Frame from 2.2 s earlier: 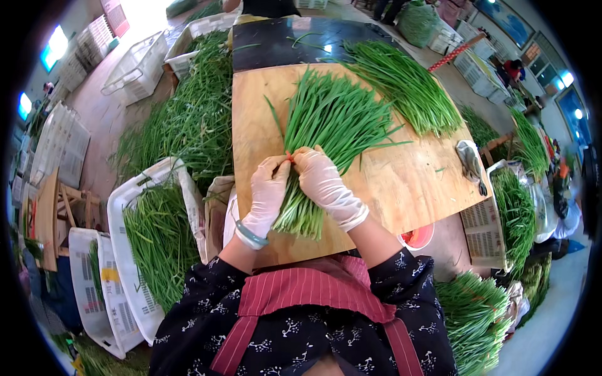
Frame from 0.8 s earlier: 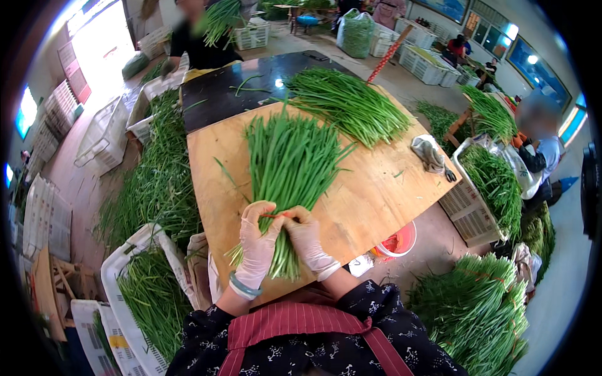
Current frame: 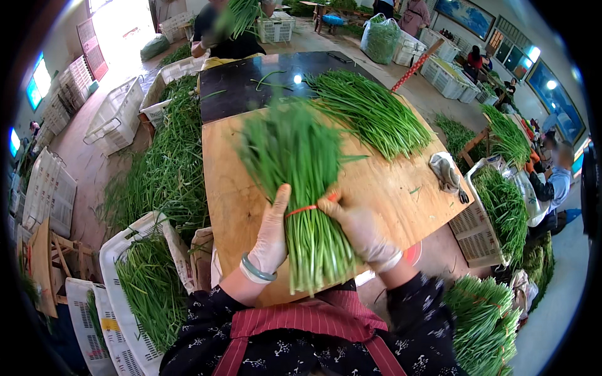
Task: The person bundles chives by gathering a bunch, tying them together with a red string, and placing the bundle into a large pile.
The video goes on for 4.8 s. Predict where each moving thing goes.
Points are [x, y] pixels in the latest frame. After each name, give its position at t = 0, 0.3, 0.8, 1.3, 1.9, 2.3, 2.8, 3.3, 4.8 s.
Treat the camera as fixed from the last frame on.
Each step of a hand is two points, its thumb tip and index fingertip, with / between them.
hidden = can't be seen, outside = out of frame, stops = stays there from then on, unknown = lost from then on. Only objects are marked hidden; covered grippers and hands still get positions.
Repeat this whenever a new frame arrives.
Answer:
bunch of green chives: [301, 183] [237, 192] [248, 211] [253, 214] [255, 214] [255, 221] [253, 223] [241, 223] [251, 221]
red string: [309, 208] [297, 201] [292, 202] [298, 201] [310, 209] [299, 202] stops
left hand: [286, 188]/[300, 186] [270, 212]/[297, 206] [306, 217]/[289, 169] [303, 191]/[297, 184] [310, 231]/[304, 180] [302, 229]/[293, 182] [304, 228]/[292, 182] [294, 203]/[294, 179] [280, 268]/[274, 240]
right hand: [319, 207]/[327, 207] [299, 189]/[304, 181] [290, 190]/[291, 188] [303, 175]/[303, 179] [317, 234]/[318, 228] [323, 189]/[323, 182] [365, 153]/[365, 144] [306, 179]/[310, 177] [259, 211]/[258, 205]

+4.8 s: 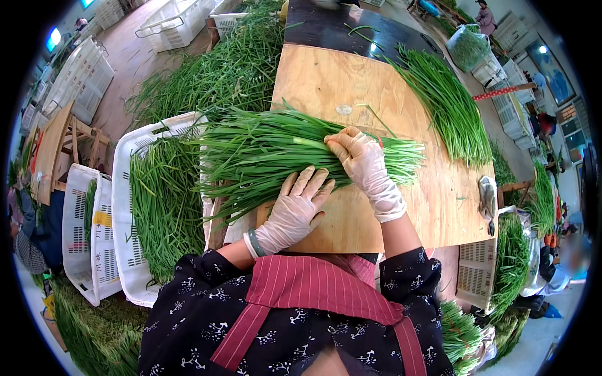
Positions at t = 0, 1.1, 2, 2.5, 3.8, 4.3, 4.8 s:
bunch of green chives: [296, 155] [296, 155] [295, 150] [314, 151] [330, 161] [362, 196] [398, 234]
red string: [380, 144] [380, 144] [380, 144] [390, 151] [386, 164] [428, 215] [451, 275]
left hand: [321, 214]/[331, 183] [327, 222]/[342, 192] [352, 177]/[369, 132] [355, 164]/[372, 126] [353, 151]/[351, 118] [378, 211]/[400, 172] [397, 257]/[428, 224]
right hand: [330, 147]/[331, 140] [390, 102]/[391, 101] [384, 138]/[386, 121] [374, 171]/[377, 170] [370, 214]/[371, 203] [391, 201]/[377, 189] [435, 248]/[430, 239]

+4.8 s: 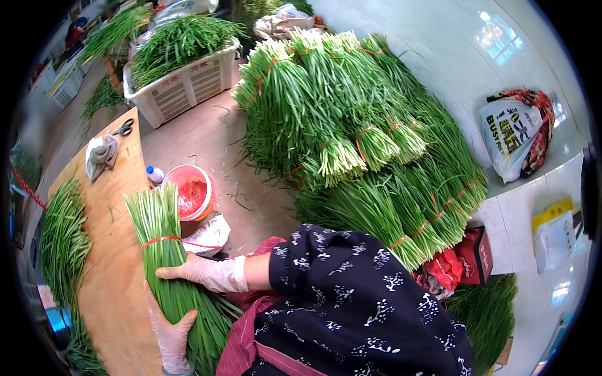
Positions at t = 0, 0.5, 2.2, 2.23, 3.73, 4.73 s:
bunch of green chives: [179, 277] [322, 108] [445, 162] [448, 162] [442, 162] [440, 158]
red string: [167, 239] [365, 75] [465, 203] [467, 204] [463, 201] [468, 196]
left hand: [194, 311]/[148, 282] [115, 258]/[94, 236] [172, 250]/[154, 216] [170, 250]/[153, 217] [157, 265]/[147, 233] [169, 276]/[154, 245]
right hand: [159, 271]/[157, 260] [351, 92]/[338, 90] [456, 209]/[459, 215] [457, 207]/[458, 214] [465, 186]/[454, 180] [462, 181]/[456, 179]

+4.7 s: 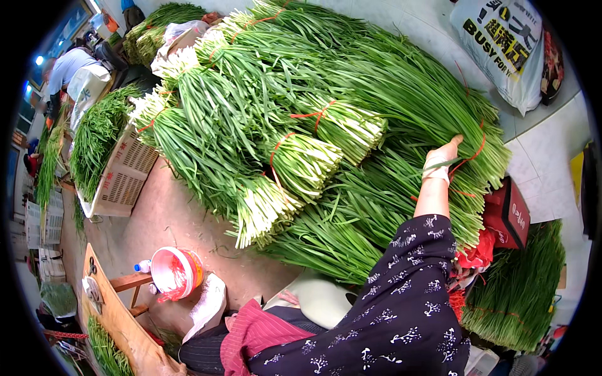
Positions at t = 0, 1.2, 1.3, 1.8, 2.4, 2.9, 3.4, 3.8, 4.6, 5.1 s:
bunch of green chives: [419, 113] [288, 184] [288, 184] hidden hidden hidden hidden hidden hidden hidden
red string: hidden hidden hidden hidden hidden [158, 266] [133, 360] [160, 366] stops
left hand: [183, 364]/[160, 349] outside outside outside outside outside outside outside outside outside
right hand: [462, 134]/[453, 129] [176, 196]/[167, 195] [153, 250]/[151, 248] [186, 287]/[185, 281] [180, 278]/[183, 276] [143, 270]/[145, 268] outside outside [88, 305]/[91, 296] [80, 323]/[77, 308]

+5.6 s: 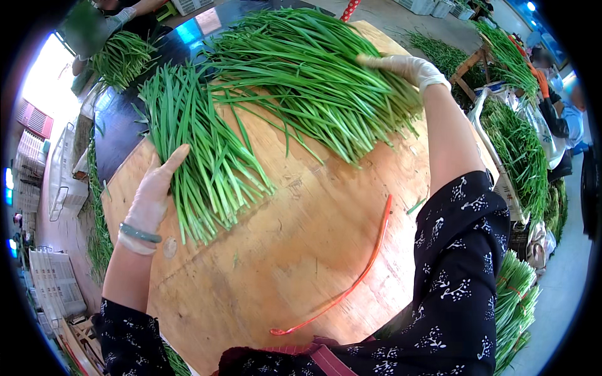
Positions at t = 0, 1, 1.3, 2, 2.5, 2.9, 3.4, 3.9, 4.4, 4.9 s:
large bunch of green chives: [320, 80] [322, 99] [351, 101] [347, 103] [359, 104] [328, 111] [312, 106] [82, 196] [210, 150] [169, 232]
small bunch of green chives: [200, 150] [200, 150] [200, 150] [200, 150] [200, 150] [200, 150] [200, 150] [200, 150] [287, 92] [268, 74]
left hand: [182, 145]/[175, 142] [328, 68]/[327, 77] [325, 76]/[305, 86] [288, 150]/[269, 114] [366, 76]/[362, 76] [311, 52]/[334, 77] [278, 43]/[301, 46] [57, 237]/[76, 210] [175, 157]/[189, 147] [139, 261]/[146, 239]
right hand: [367, 56]/[360, 71] [369, 72]/[354, 86] [410, 78]/[398, 88] [406, 74]/[391, 88] [403, 76]/[377, 93] [385, 87]/[350, 104] [335, 76]/[306, 81] [72, 238]/[78, 201] [202, 150]/[209, 150] [164, 260]/[178, 213]

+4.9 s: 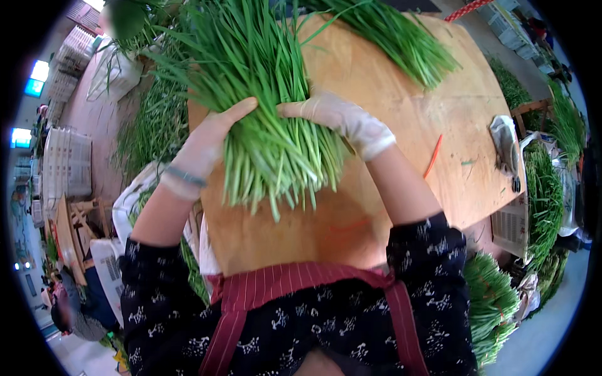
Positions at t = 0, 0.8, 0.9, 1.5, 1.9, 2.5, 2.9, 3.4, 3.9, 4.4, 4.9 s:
large bunch of green chives: [263, 103] [271, 110] [261, 111] [266, 101] [271, 99] [261, 106] [229, 107] [218, 137] [205, 107] [261, 28] [196, 46]
left hand: [251, 97]/[259, 89] [239, 96]/[231, 93] [219, 103]/[223, 98] [272, 124]/[215, 108] [260, 129]/[214, 108] [218, 133]/[215, 117] [223, 118]/[238, 112] [203, 154]/[233, 144] [204, 132]/[185, 85] [251, 136]/[229, 85] [173, 49]/[192, 45]
right hand: [276, 108]/[290, 86] [302, 189]/[319, 190] [303, 189]/[319, 190] [512, 280]/[519, 272] unknown

